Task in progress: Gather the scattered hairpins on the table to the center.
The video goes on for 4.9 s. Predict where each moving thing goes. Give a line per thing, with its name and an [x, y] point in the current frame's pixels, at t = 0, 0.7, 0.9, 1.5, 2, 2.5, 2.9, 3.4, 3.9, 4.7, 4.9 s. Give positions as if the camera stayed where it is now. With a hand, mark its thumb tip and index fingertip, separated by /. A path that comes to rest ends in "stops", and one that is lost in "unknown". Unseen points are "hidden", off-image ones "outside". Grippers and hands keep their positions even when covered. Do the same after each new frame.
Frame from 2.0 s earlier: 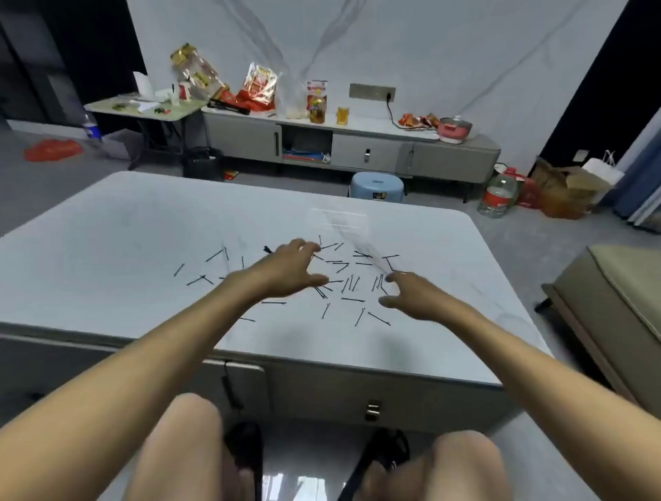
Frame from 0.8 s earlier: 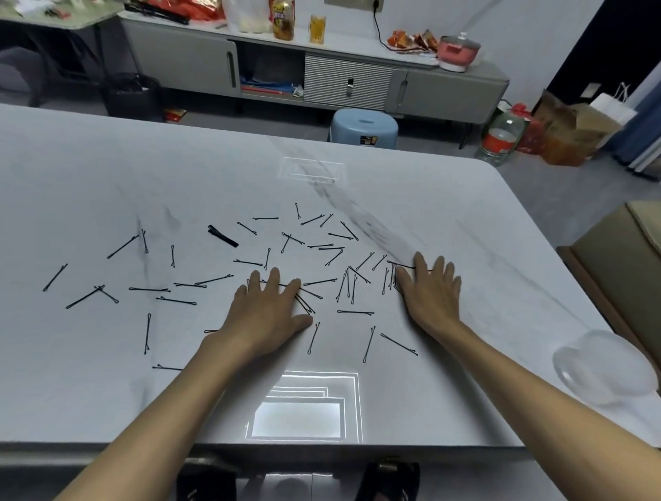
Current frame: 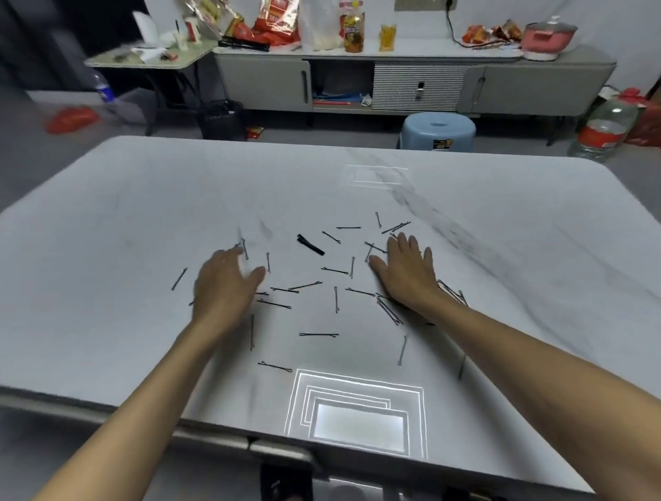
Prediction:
large black hair clip: [311, 245] [311, 245] [311, 245] [309, 284] [325, 292] [340, 301] [342, 301] [345, 301] stops
bunch of black hairpins: [336, 279] [330, 283] [335, 282] [358, 281] [372, 282] [366, 284] [376, 288] [371, 285] [360, 290] [368, 297] [383, 305]
left hand: [258, 265]/[238, 246] [259, 279]/[247, 255] [262, 275]/[256, 257] [280, 295]/[285, 281] [273, 305]/[246, 275] [348, 310]/[332, 271] [326, 330]/[292, 291] [362, 327]/[338, 288] [357, 326]/[323, 280] [359, 289]/[362, 273] [376, 290]/[377, 278]
right hand: [375, 258]/[391, 244] [340, 245]/[350, 248] [319, 240]/[324, 230] [319, 273]/[309, 269] [298, 295]/[289, 279] [373, 263]/[380, 262] [442, 315]/[464, 293] [385, 304]/[391, 275] [378, 296]/[387, 266] [380, 325]/[385, 291] [418, 317]/[413, 292]

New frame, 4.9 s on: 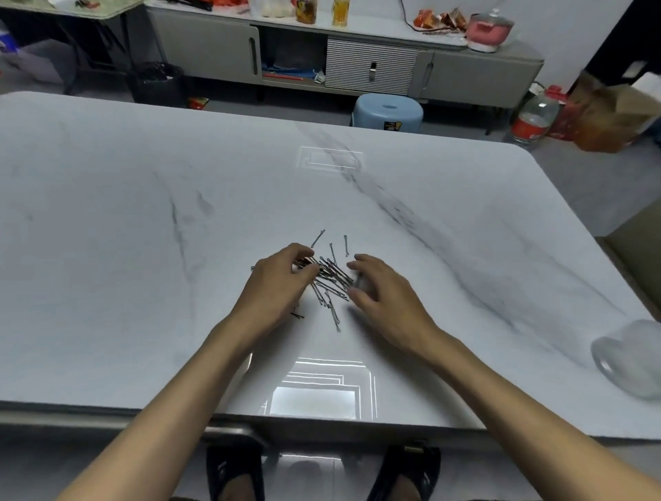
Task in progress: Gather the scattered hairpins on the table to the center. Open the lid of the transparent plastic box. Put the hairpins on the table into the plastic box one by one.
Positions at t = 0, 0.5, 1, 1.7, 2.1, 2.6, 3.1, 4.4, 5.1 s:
transparent plastic box: [635, 357] outside [597, 315] [497, 323] [484, 311] [482, 306] [451, 288] [250, 224] [280, 239]
round translucent lid: [620, 367] [568, 336] [521, 308] [472, 297] [460, 286] [459, 285] [504, 299] [480, 309] [480, 309]
bunch of black hairpins: [324, 277] [307, 278] stops
left hand: [317, 262]/[319, 251] [425, 306]/[426, 290] [503, 350]/[484, 268] [457, 348]/[438, 271] [451, 341]/[439, 261] [451, 334]/[431, 257] [426, 309]/[399, 249] [295, 253]/[248, 203] [310, 280]/[282, 216]
right hand: [358, 287]/[354, 264] [603, 353]/[628, 318] [494, 287]/[510, 270] [439, 288]/[441, 246] [446, 326]/[427, 240] [430, 304]/[431, 256] [474, 312]/[514, 276] [375, 277]/[379, 276] [358, 229]/[348, 231]

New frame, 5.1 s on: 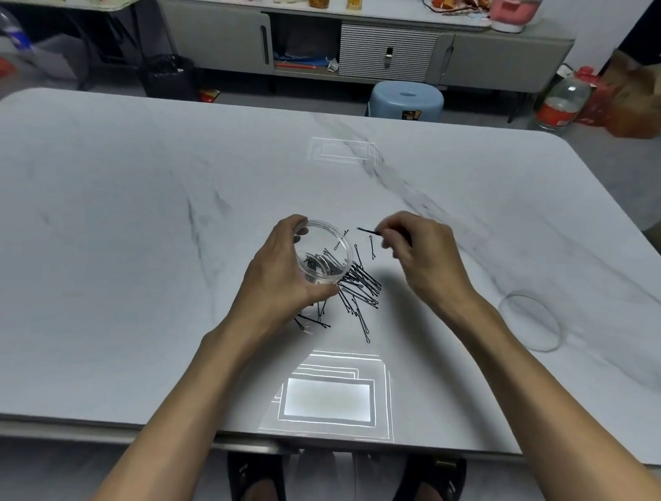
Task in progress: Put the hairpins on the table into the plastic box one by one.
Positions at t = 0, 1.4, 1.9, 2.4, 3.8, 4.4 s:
transparent plastic box: [320, 256] [292, 246] [317, 261] [298, 248] [302, 253] [287, 247]
left hand: [339, 288]/[307, 218] [319, 271]/[276, 208] [339, 295]/[311, 222] [324, 275]/[285, 211] [328, 283]/[293, 215] [313, 276]/[275, 211]
right hand: [391, 231]/[379, 234] [406, 276]/[394, 269] [331, 253]/[330, 253] [365, 281]/[372, 281] [352, 224]/[351, 225] [392, 262]/[381, 256]

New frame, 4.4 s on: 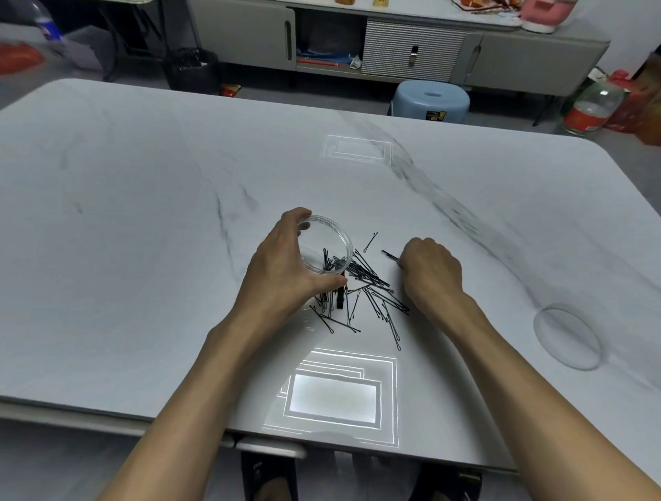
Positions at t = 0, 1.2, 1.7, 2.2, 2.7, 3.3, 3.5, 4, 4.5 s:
transparent plastic box: [322, 249] [317, 244] [335, 254] [312, 242] [316, 243] [328, 249] [340, 256] [327, 247] [328, 248]
left hand: [348, 280]/[311, 211] [345, 273]/[302, 207] [363, 287]/[327, 215] [341, 271]/[296, 203] [342, 271]/[301, 205] [357, 282]/[322, 211] [366, 291]/[334, 217] [351, 278]/[315, 209] [353, 278]/[317, 209]
right hand: [424, 269]/[412, 262] [394, 261]/[391, 267] [352, 238]/[347, 234] [365, 273]/[366, 273] [396, 266]/[388, 269] [384, 229]/[375, 228] [351, 247]/[344, 243] [383, 288]/[388, 286] [386, 283]/[388, 280]

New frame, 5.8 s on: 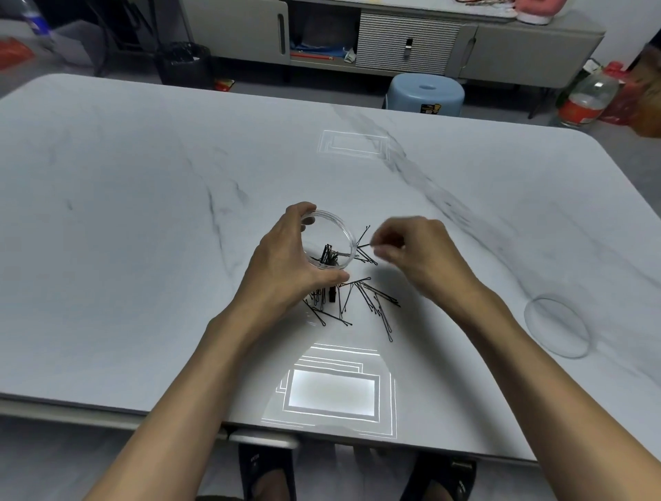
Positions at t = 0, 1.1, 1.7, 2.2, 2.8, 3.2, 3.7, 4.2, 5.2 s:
transparent plastic box: [325, 245] [324, 245] [329, 244] [331, 245] [310, 233] [310, 233] [304, 229] [301, 229] [292, 227]
left hand: [352, 278]/[317, 207] [349, 277]/[315, 207] [352, 276]/[320, 207] [357, 280]/[324, 207] [334, 262]/[297, 196] [337, 263]/[299, 196] [332, 260]/[290, 191] [329, 259]/[288, 191] [318, 256]/[275, 188]
right hand: [378, 252]/[372, 249] [365, 277]/[383, 270] [431, 282]/[418, 278] [367, 235]/[359, 226] [383, 240]/[373, 241] [371, 198]/[367, 201] [360, 232]/[363, 229] [389, 262]/[380, 258] [347, 260]/[347, 254]

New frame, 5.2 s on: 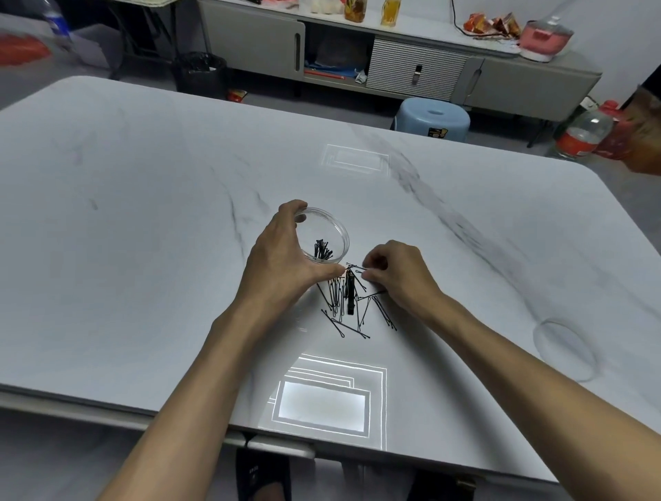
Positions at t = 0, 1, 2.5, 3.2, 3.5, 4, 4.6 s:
transparent plastic box: [320, 241] [325, 243] [338, 252] [340, 253] [351, 258] [337, 248] [330, 249]
left hand: [344, 270]/[305, 203] [350, 270]/[312, 204] [360, 283]/[329, 215] [362, 285]/[332, 216] [374, 292]/[345, 220] [360, 278]/[325, 209] [354, 277]/[318, 211]
right hand: [364, 275]/[365, 269] [383, 269]/[380, 269] [392, 298]/[398, 302] [410, 268]/[402, 270] [363, 251]/[360, 249] [351, 315]/[392, 315] [415, 285]/[405, 278]

